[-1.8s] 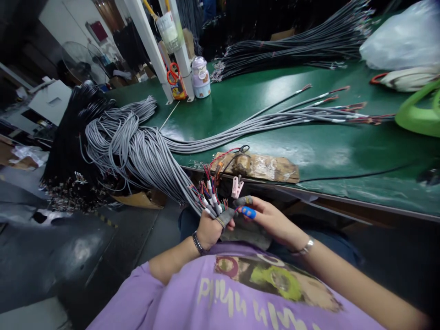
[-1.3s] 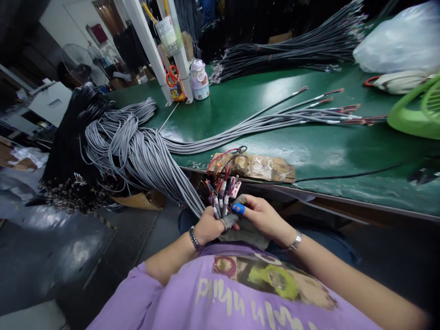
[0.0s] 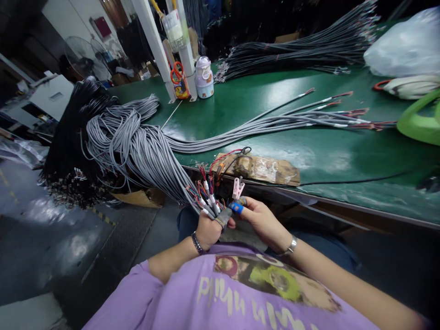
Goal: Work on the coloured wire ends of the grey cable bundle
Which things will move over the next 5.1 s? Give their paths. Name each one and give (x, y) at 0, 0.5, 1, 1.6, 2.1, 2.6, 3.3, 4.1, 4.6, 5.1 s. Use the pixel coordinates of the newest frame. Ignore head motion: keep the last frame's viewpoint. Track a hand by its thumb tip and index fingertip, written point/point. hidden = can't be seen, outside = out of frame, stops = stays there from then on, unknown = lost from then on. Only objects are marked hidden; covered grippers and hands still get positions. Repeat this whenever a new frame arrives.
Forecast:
grey cable bundle with coloured wire ends: (210, 204) (207, 199) (213, 197) (209, 202) (212, 198) (206, 205) (210, 201) (211, 202) (231, 212) (203, 213)
left hand: (231, 208)/(233, 222) (232, 205)/(234, 213) (238, 203)/(239, 215) (232, 207)/(236, 216) (235, 203)/(239, 212) (229, 207)/(233, 216) (232, 204)/(236, 213) (231, 209)/(234, 209) (251, 235)/(246, 224) (229, 221)/(234, 223)
right hand: (231, 204)/(237, 211) (248, 184)/(237, 196) (246, 177)/(226, 190) (242, 179)/(235, 187) (242, 176)/(233, 187) (244, 177)/(234, 186) (242, 177)/(232, 184) (248, 187)/(241, 193) (236, 223)/(230, 213) (261, 214)/(256, 207)

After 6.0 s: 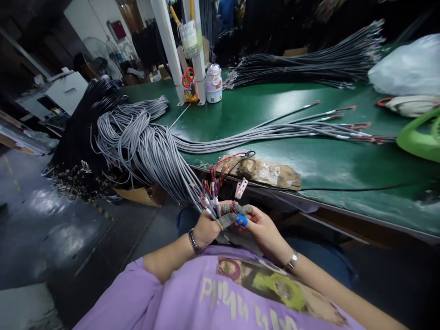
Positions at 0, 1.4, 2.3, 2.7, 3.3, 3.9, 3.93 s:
left hand: (239, 217)/(239, 205) (241, 218)/(235, 222) (235, 210)/(229, 215) (240, 219)/(232, 223) (232, 210)/(228, 216) (231, 206)/(226, 213) (231, 206)/(226, 213)
right hand: (235, 218)/(239, 217) (235, 207)/(238, 213) (237, 208)/(239, 212) (231, 209)/(234, 214) (234, 209)/(238, 214) (230, 221)/(233, 221) (231, 221)/(233, 221)

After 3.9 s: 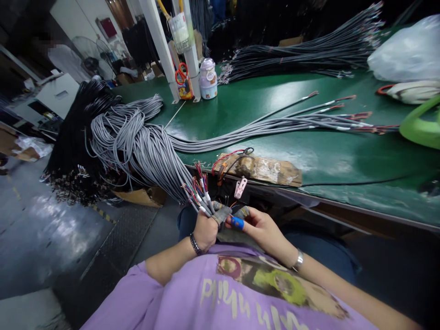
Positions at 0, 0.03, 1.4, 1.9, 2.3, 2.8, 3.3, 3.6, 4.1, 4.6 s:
grey cable bundle with coloured wire ends: (204, 203) (204, 203) (211, 207) (211, 206) (212, 207) (212, 191) (220, 193) (217, 193) (214, 196) (216, 197)
left hand: (231, 206)/(226, 213) (231, 206)/(226, 213) (234, 214)/(229, 221) (235, 214)/(229, 221) (235, 215)/(230, 222) (237, 203)/(228, 209) (244, 206)/(238, 211) (242, 207)/(235, 214) stops
right hand: (230, 222)/(233, 221) (231, 222)/(233, 222) (236, 212)/(241, 218) (231, 210)/(236, 214) (239, 200)/(247, 207) (242, 177)/(237, 191) (244, 178)/(237, 192) (247, 176)/(237, 187) (246, 180)/(238, 191) (246, 176)/(234, 187)

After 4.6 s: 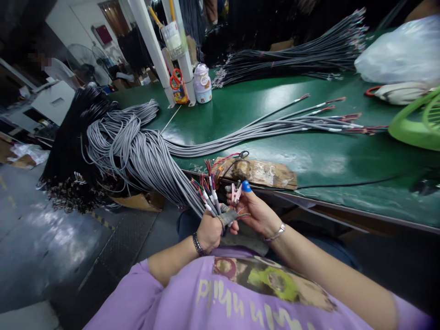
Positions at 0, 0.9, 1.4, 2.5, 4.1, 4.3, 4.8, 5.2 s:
grey cable bundle with coloured wire ends: (212, 202) (209, 205) (208, 209) (219, 208) (214, 201) stops
left hand: (239, 210)/(232, 218) (236, 210)/(231, 218) (235, 214)/(230, 221) (241, 218)/(240, 225) (241, 209)/(239, 220) (239, 213)/(235, 220) (238, 207)/(235, 214) (239, 209)/(237, 218)
right hand: (242, 180)/(231, 191) (243, 182)/(228, 193) (247, 180)/(233, 192) (239, 219)/(239, 215) (245, 181)/(227, 192) (246, 179)/(233, 191) (243, 183)/(232, 195) unknown

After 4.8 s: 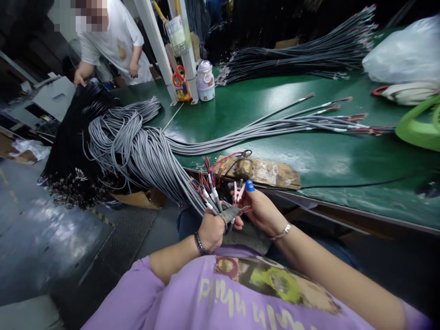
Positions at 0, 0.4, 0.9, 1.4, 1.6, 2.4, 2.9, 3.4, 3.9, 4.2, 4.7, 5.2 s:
grey cable bundle with coloured wire ends: (212, 200) (215, 202) (215, 207) (222, 208) (214, 204) (214, 208) (203, 205) (208, 205) (212, 209) (210, 207) (205, 206) (210, 208)
left hand: (240, 205)/(236, 213) (241, 208)/(239, 217) (239, 215)/(238, 224) (243, 219)/(239, 230) (240, 213)/(236, 222) (238, 217)/(235, 226) (228, 207)/(228, 215) (231, 212)/(230, 221) (235, 215)/(234, 224) (232, 212)/(232, 219) (229, 214)/(229, 220) (233, 216)/(231, 224)

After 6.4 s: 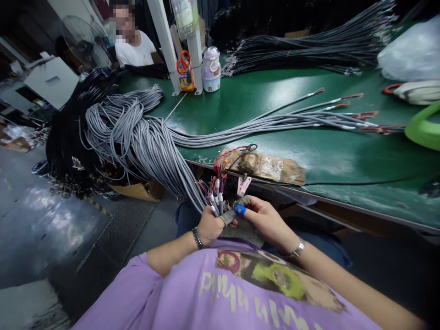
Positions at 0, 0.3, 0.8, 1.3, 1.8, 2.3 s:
left hand: (240, 212)/(235, 217) (234, 207)/(233, 214) (240, 215)/(234, 223) (243, 221)/(234, 227) (236, 213)/(231, 222) (237, 213)/(232, 221)
right hand: (235, 208)/(240, 211) (236, 207)/(241, 212) (236, 207)/(236, 200) (236, 210)/(231, 202) (244, 199)/(243, 201) (233, 210)/(239, 213)

